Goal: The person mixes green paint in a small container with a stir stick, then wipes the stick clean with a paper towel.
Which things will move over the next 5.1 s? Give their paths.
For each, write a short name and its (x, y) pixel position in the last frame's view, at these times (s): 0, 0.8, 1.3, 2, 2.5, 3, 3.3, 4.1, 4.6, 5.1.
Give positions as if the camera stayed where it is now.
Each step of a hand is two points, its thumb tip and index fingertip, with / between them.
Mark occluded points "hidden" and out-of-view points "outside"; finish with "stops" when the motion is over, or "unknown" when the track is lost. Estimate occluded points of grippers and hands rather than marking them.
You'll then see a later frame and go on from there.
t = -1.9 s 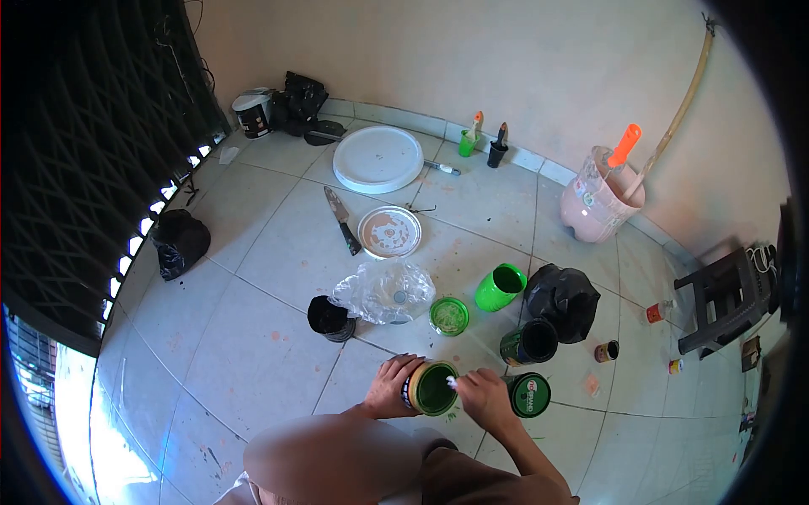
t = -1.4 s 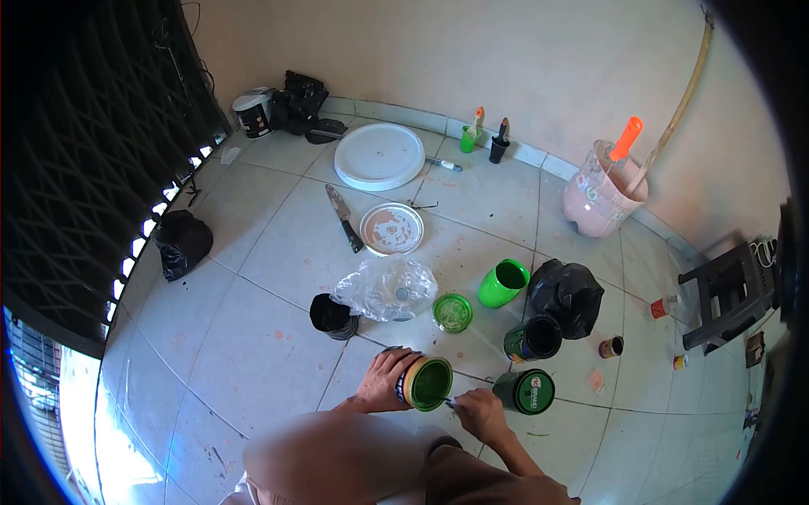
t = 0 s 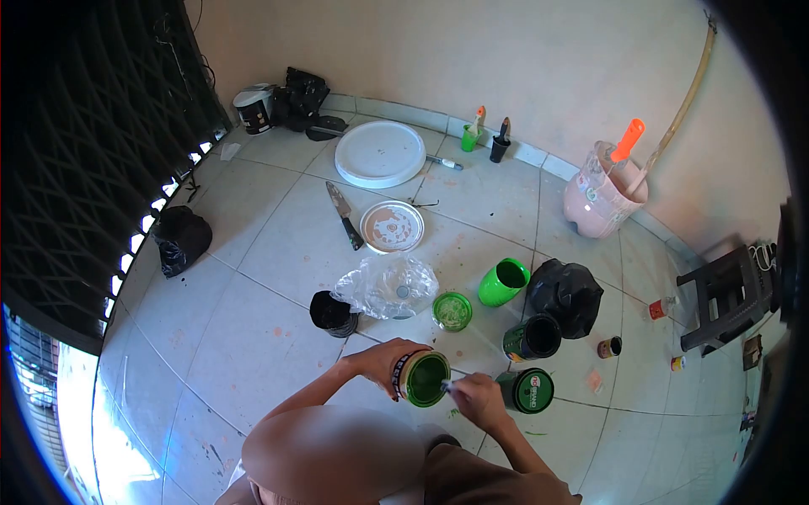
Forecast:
open can of green paint: (422, 377) (427, 303) (422, 351) (414, 365) (431, 356) (431, 368) stops
thin stir stick: (436, 385) (443, 292) (450, 349) (445, 381) stops
small white paper towel: (449, 384) (460, 288) (454, 351) (450, 384) (448, 394) (466, 381) (454, 401) (446, 339) (459, 341) (411, 306)
left hand: (394, 399)/(432, 352) (398, 331)/(397, 248) (407, 377)/(395, 302) (419, 397)/(400, 342) (420, 395)/(417, 364) (425, 388)/(431, 364) (447, 416)/(464, 370) (427, 360)/(442, 343) (437, 362)/(455, 343) (396, 327)/(409, 314)
right hand: (454, 392)/(458, 392) (470, 301)/(474, 298) (458, 364)/(463, 346) (459, 415)/(465, 377) (460, 404)/(476, 379) (471, 389)/(473, 373) (468, 408)/(464, 393) (432, 426)/(460, 407) (422, 416)/(429, 388) (425, 398)/(439, 380)

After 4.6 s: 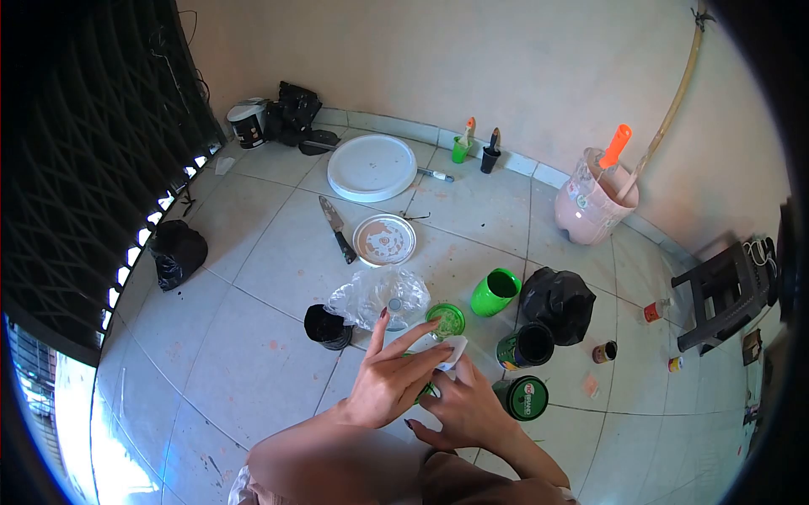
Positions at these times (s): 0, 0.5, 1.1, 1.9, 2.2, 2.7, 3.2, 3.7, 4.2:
small white paper towel: (449, 351) (401, 318) (430, 338) (443, 349) (449, 360) (443, 347) (445, 347) (451, 354) (438, 351)
left hand: (428, 373)/(444, 353) (386, 338)/(398, 326) (406, 355)/(419, 343) (422, 366)/(434, 354) (414, 361)/(425, 354) (417, 360)/(431, 349) (416, 360)/(429, 352) (422, 366)/(438, 356) (419, 353)/(431, 351)
right hand: (414, 425)/(421, 398) (418, 408)/(431, 389) (410, 412)/(423, 393) (408, 403)/(413, 381) (409, 400)/(415, 381) (408, 401)/(412, 382) (406, 402)/(409, 380) (403, 405)/(405, 374) (453, 375)/(453, 351)

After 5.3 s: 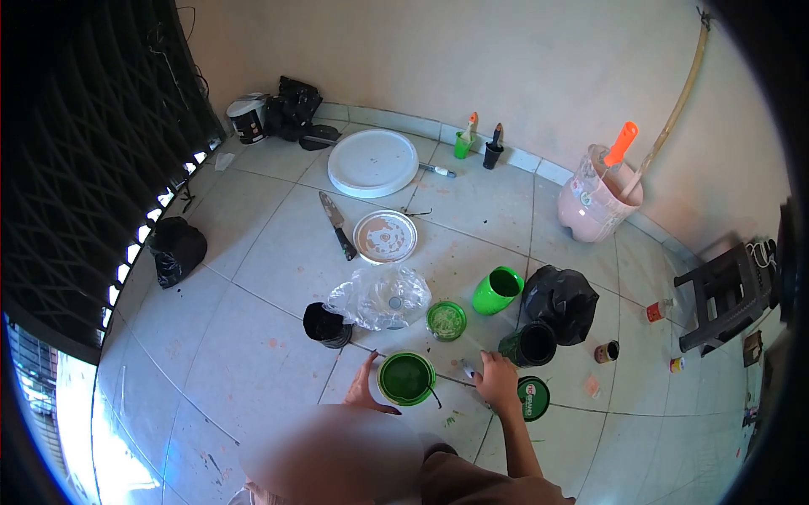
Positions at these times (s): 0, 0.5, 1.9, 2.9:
left hand: (397, 412)/(373, 351) (402, 399)/(392, 356) stops
right hand: (476, 368)/(481, 361) (442, 410)/(445, 404) (456, 394)/(457, 394) (469, 378)/(467, 377)

